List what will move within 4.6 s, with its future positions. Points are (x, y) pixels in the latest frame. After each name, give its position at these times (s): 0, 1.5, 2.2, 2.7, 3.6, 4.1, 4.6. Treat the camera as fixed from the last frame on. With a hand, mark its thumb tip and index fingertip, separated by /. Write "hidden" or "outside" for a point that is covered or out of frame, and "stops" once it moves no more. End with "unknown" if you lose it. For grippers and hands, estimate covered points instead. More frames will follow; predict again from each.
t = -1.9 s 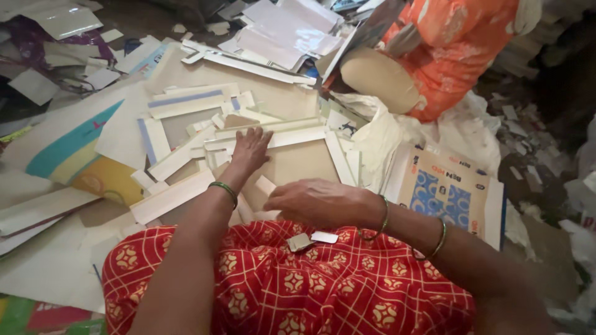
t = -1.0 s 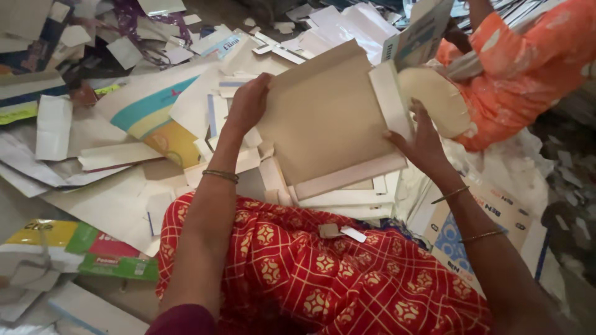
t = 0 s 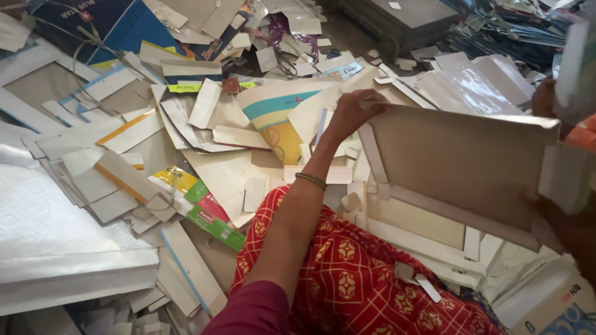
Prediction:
green My Little Cheeks flattened carton with brown inside: (466, 172) (470, 142) (533, 122) (428, 101) (458, 155) (454, 144) (452, 151)
left hand: (384, 108)/(385, 100) (366, 96)/(376, 96) (382, 113)/(384, 117) (373, 103)/(375, 97) (422, 134)/(395, 100) (388, 106)/(387, 106) (386, 105)/(391, 107)
right hand: (513, 182)/(520, 180) (574, 179)/(584, 175) outside (508, 182)/(520, 164) (516, 187)/(508, 179) (522, 182)/(523, 175) (536, 181)/(534, 178)

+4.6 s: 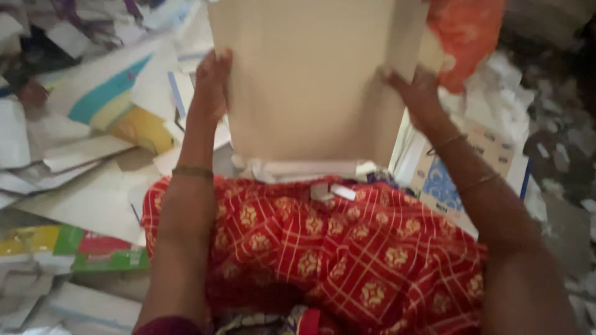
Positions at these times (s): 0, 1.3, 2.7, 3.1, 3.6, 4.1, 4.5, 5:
green My Little Cheeks flattened carton with brown inside: (312, 74) (326, 78) (342, 55) (355, 50) (352, 61) (365, 72) (363, 67) (381, 48)
left hand: (228, 52)/(237, 51) (254, 54)/(245, 56) (245, 62)/(233, 60) (243, 62)/(243, 57) (232, 56)/(241, 45) (255, 65)/(237, 42) (249, 70)/(247, 70) (211, 68)/(217, 65)
right hand: (386, 72)/(386, 69) (406, 47)/(416, 1) (434, 34)/(446, 5) (477, 24)/outside (474, 34)/(490, 12) (470, 33)/(478, 19) (458, 36)/(463, 25) (518, 14)/outside

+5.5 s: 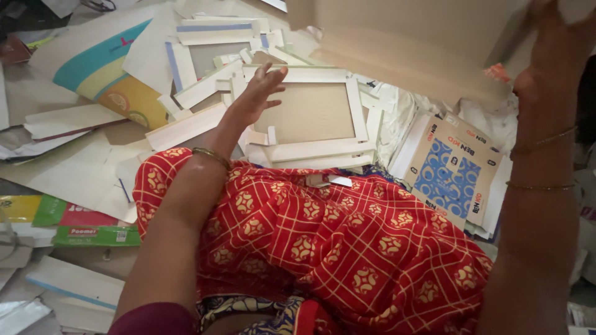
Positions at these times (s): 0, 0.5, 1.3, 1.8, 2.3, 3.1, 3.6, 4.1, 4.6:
green My Little Cheeks flattened carton with brown inside: (419, 33) (376, 38) (394, 37) (352, 65) (370, 28) (255, 44) (245, 81) (258, 42) (311, 79)
left hand: (283, 72)/(270, 64) (278, 67)/(277, 62) (229, 37)/(234, 32) (272, 47)/(244, 7) (232, 30)/(256, 23) (215, 34)/(196, 20) (264, 75)/(262, 57) (223, 70)/(200, 46) (248, 78)/(249, 47)
right hand: (535, 5)/outside (520, 21)/outside (521, 25)/outside (439, 47)/(443, 36) (472, 34)/(504, 16) (361, 139)/(355, 116) (448, 186)/(450, 180) (439, 179)/(442, 172) (433, 72)/(387, 74)

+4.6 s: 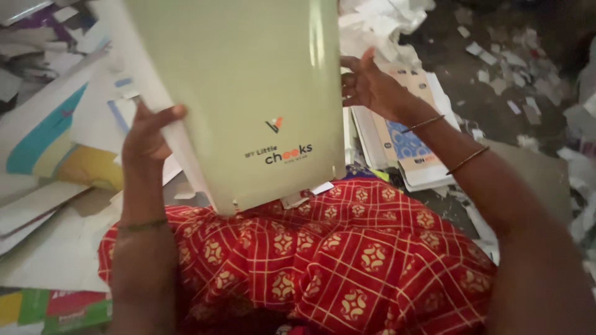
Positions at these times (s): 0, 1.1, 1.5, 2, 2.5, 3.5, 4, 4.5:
green My Little Cheeks flattened carton with brown inside: (247, 93) (266, 89) (265, 75) (265, 91) (264, 88) (361, 22) (369, 41) (306, 55)
left hand: (180, 112)/(172, 78) (195, 99)/(191, 73) (196, 93)/(183, 70) (81, 63)/(164, 59) (156, 54)/(133, 11) (186, 9)/outside (263, 85)/(266, 67) (242, 89)/(237, 76)
right hand: (370, 52)/(329, 65) (374, 43)/(328, 59) (349, 76)/(349, 54) (363, 68)/(365, 65) (357, 63)/(360, 60) (437, 23)/(449, 15) (440, 35)/(449, 24) (379, 67)/(381, 41)

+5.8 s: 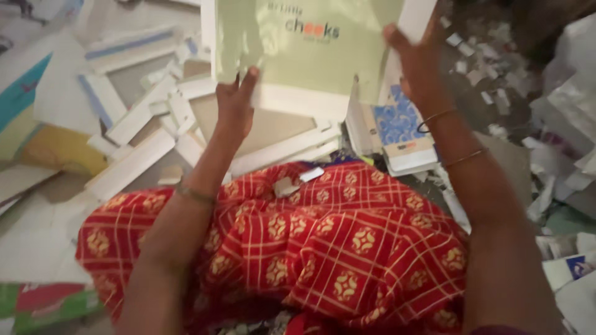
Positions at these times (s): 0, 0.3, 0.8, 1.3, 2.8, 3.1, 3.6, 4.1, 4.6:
green My Little Cheeks flattened carton with brown inside: (307, 28) (327, 22) (425, 44) (386, 78) (387, 102) stops
brown flattened carton with white folded edges: (261, 128) (261, 128) (261, 128) (261, 128) (261, 128) (261, 128) (261, 128) (238, 107) (266, 99)
left hand: (256, 71)/(256, 67) (275, 29)/(266, 35) (400, 38)/(401, 51) (393, 119)/(392, 116) (261, 126)/(265, 107) (257, 165)/(266, 127) (265, 171)/(272, 137) (264, 152)/(287, 140) (262, 161)/(290, 139)
right hand: (389, 31)/(420, 2) (429, 35)/(440, 9) (479, 47)/(478, 37) (413, 117)/(425, 110) (381, 112)/(381, 101) (293, 130)/(287, 120) (323, 123)/(320, 115) (321, 117)/(330, 110) (353, 117)/(360, 118)

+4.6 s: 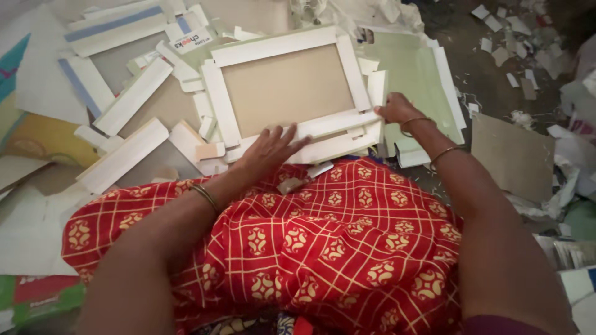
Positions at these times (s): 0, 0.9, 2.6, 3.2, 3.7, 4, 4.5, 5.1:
brown flattened carton with white folded edges: (287, 88) (301, 67) (287, 95) (287, 95) (287, 95) (287, 95) (287, 95) hidden
grey flattened carton with pale pink flaps: (149, 167) (149, 167) (150, 68) (176, 52) (233, 101) (232, 121) (231, 114) (239, 117)
left hand: (278, 157)/(311, 134) (294, 107)/(321, 95) (21, 52)/(3, 55) (90, 18)/(78, 4) (137, 71)/(88, 47) (184, 93)/(125, 47) (142, 75)/(136, 66) (155, 79)/(157, 87)
right hand: (376, 108)/(383, 109) (365, 98)/(367, 85) (297, 127)/(292, 111) unknown

